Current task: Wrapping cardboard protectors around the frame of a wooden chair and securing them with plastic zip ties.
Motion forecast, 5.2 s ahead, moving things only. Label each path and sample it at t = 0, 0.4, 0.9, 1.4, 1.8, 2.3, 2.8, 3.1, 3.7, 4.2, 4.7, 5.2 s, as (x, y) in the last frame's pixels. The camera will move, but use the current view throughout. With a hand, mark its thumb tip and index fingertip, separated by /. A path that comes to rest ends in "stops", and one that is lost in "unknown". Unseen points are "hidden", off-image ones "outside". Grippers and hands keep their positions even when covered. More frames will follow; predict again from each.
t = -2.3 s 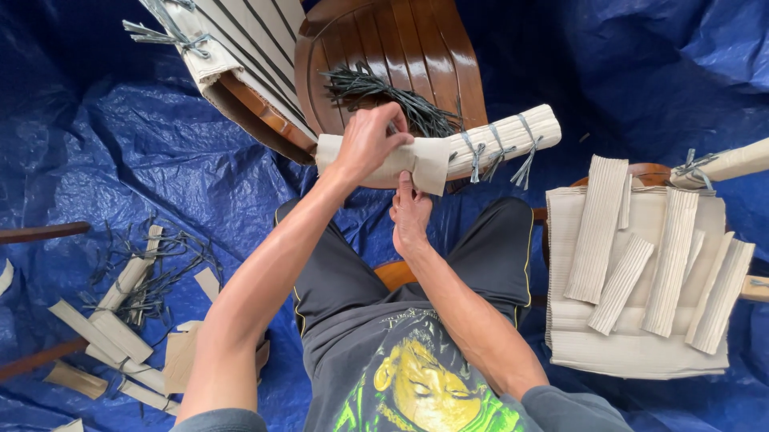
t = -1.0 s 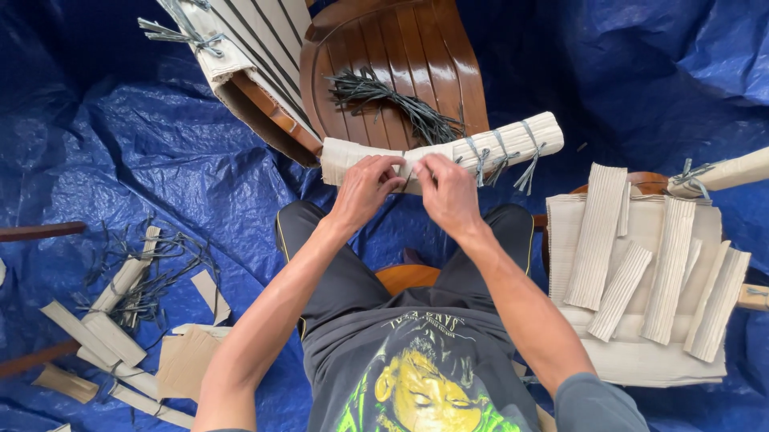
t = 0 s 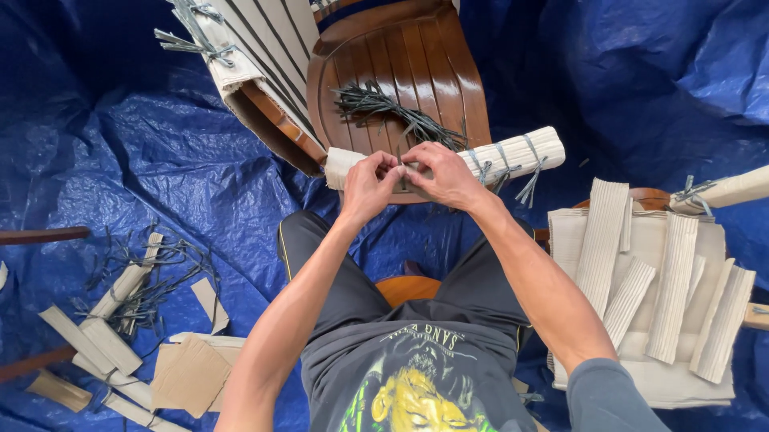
dark grey plastic tie: (400, 166) (402, 165) (394, 163) (395, 161) (397, 162) (400, 159) (407, 159) (410, 153) (408, 152) (415, 163) stops
left hand: (400, 169)/(394, 168) (400, 159)/(394, 161) (394, 156)/(388, 156) (392, 164)/(382, 156) (401, 172)/(390, 150) (400, 166)/(395, 152) (405, 164)/(395, 164) (404, 173)/(393, 175) (405, 181)/(402, 188) (409, 186)/(405, 191) (407, 186)/(400, 192) (402, 183)/(399, 189)
right hand: (405, 176)/(404, 161) (406, 171)/(404, 159) (398, 174)/(398, 164) (400, 162)/(406, 166) (400, 165)/(404, 171) (407, 168)/(407, 159) (410, 153)/(413, 152) (417, 133)/(427, 135) (416, 126)/(421, 124) (409, 148)/(419, 150) stops

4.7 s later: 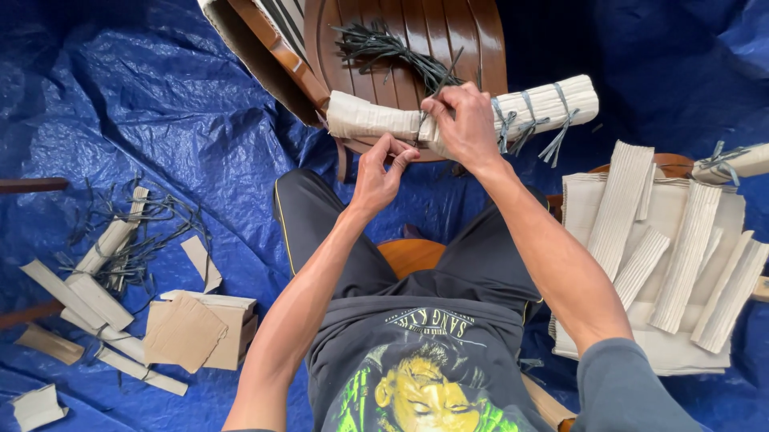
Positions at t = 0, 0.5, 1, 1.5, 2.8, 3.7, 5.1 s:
wide curved cardboard piece: (389, 122) (387, 115) (387, 112) (389, 110) (404, 114) (480, 176) (539, 216)
dark grey plastic tie: (422, 122) (422, 117) (423, 112) (425, 112) (437, 115) (693, 227) (650, 305)
left hand: (411, 149)/(404, 155) (406, 145)/(403, 151) (390, 129)/(391, 118) (401, 144)/(392, 135) (417, 126)/(418, 128) (484, 196)/(479, 177) (532, 219)/(530, 218)
right hand: (423, 102)/(430, 104) (422, 104)/(425, 105) (434, 111)/(425, 106) (429, 115)/(424, 108) (447, 99)/(459, 97) (684, 224)/(674, 216) (647, 297)/(650, 296)

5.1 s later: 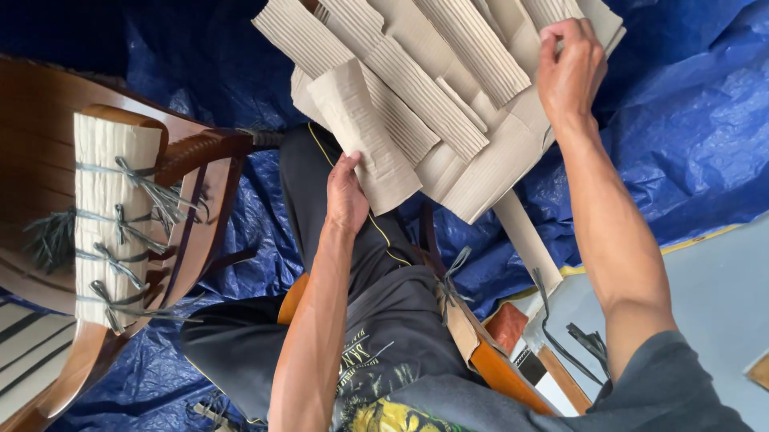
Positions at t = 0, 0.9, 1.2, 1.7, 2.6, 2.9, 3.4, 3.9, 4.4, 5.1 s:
wide curved cardboard piece: (363, 136) (367, 140) (366, 140) (366, 139) (365, 137) (364, 138) (369, 140) (400, 104) (233, 178) (57, 322)
narrow corrugated cardboard strip: hidden (467, 36) (467, 36) (483, 41) (425, 120) (444, 125) (478, 120) (463, 83) (344, 153) (112, 259)
dark grey plastic tie: (558, 42) (472, 81) (487, 82) (496, 118) (511, 179) (494, 133) (512, 184) (477, 204) (422, 225) (239, 269)
left hand: (355, 156)/(365, 141) (359, 158)/(366, 143) (359, 159)/(366, 144) (356, 158)/(365, 144) (357, 159)/(364, 141) (358, 159)/(365, 141) (372, 157)/(378, 147) (415, 139)/(394, 114) (266, 220)/(256, 219) (66, 319)/(41, 317)
right hand: (546, 38)/(547, 35) (455, 111)/(469, 106) (475, 82)/(484, 77) (483, 54)/(492, 51) (448, 154)/(458, 155) (465, 160)/(479, 158) (494, 160)/(503, 161) (485, 154)/(489, 150) (410, 180)/(421, 174) (177, 245)/(194, 225)

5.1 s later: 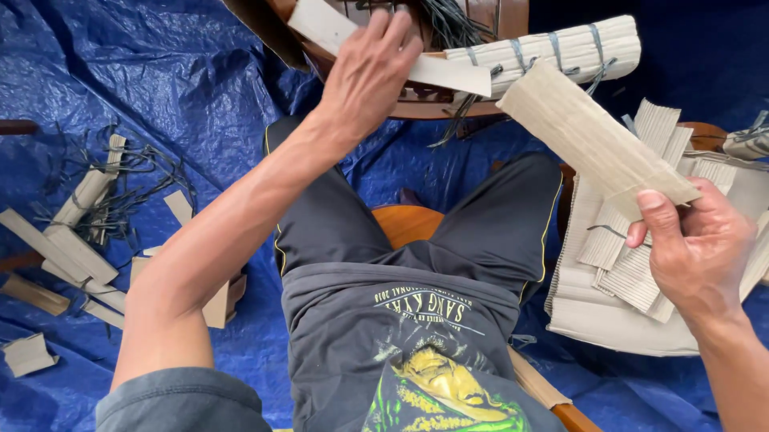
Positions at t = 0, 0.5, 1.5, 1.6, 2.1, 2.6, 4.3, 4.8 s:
wide curved cardboard piece: (394, 58) (398, 68) (368, 88) (363, 136) (393, 113) (385, 112) hidden (721, 237)
narrow corrugated cardboard strip: (595, 140) (624, 121) (518, 79) (465, 77) (391, 55) (388, 50) (387, 59) (387, 59)
left hand: (394, 64)/(404, 45) (430, 99)/(396, 25) (346, 84)/(334, 64) (338, 116)/(334, 92) (367, 103)/(390, 62) (360, 97)/(384, 58) (365, 84)/(365, 35) (370, 71)/(351, 45)
right hand: (648, 194)/(647, 193) (662, 172)/(655, 174) (568, 107)/(557, 115) (521, 90)/(522, 106) (446, 55)/(468, 64) (421, 79)/(432, 37) unknown

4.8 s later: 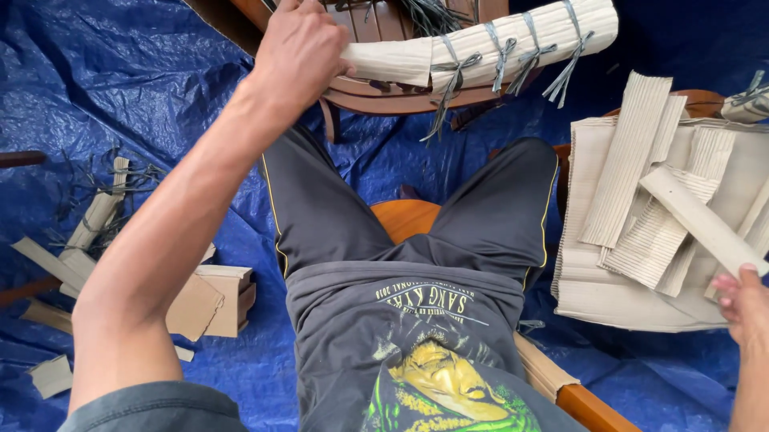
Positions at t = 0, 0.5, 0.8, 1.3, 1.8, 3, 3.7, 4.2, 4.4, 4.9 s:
wide curved cardboard piece: (704, 223) (667, 212) stops
dark grey plastic tie: hidden hidden (473, 90) (449, 37) outside (408, 19) (399, 15) (392, 110) (391, 133) (391, 77)
left hand: (350, 73)/(329, 47) (356, 78)/(356, 47) (345, 81)/(351, 41) (370, 78)/(361, 35) (378, 89)/(376, 40) (365, 84)/(370, 40) (382, 73)/(384, 38) (393, 81)/(385, 43) stops
right hand: (750, 266)/(728, 270) (741, 214)/(730, 200) (498, 84)/(506, 82) (373, 35)/(381, 34) outside (395, 82)/(406, 40) (397, 74)/(398, 38) (418, 141)/(420, 134) (392, 147)/(388, 145) (398, 78)/(391, 77)

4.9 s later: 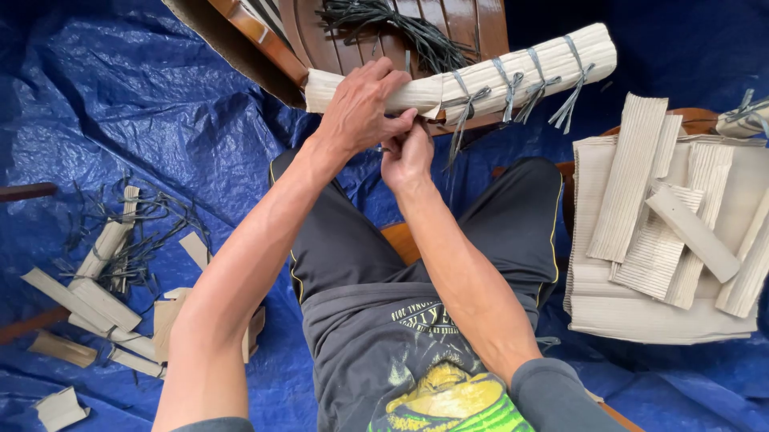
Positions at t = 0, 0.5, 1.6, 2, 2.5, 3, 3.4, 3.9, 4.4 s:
dark grey plastic tie: (407, 108) (403, 105) (402, 122) (406, 131) (418, 133) (417, 77) (413, 63) (420, 69) (414, 85)
left hand: (413, 114)/(403, 80) (410, 112)/(406, 81) (416, 63)/(406, 61) (410, 59)/(396, 62) (407, 62)/(399, 61) (403, 54)/(394, 60) (403, 45)/(400, 55) (416, 85)/(410, 47) (413, 87)/(398, 59)
right hand: (413, 109)/(407, 109) (425, 100)/(412, 119) (419, 101)/(409, 107) (413, 121)/(404, 126) (431, 124)/(423, 110) (416, 57)/(422, 55) (412, 65)/(409, 71) (419, 69)/(420, 77) (423, 89)/(429, 80)

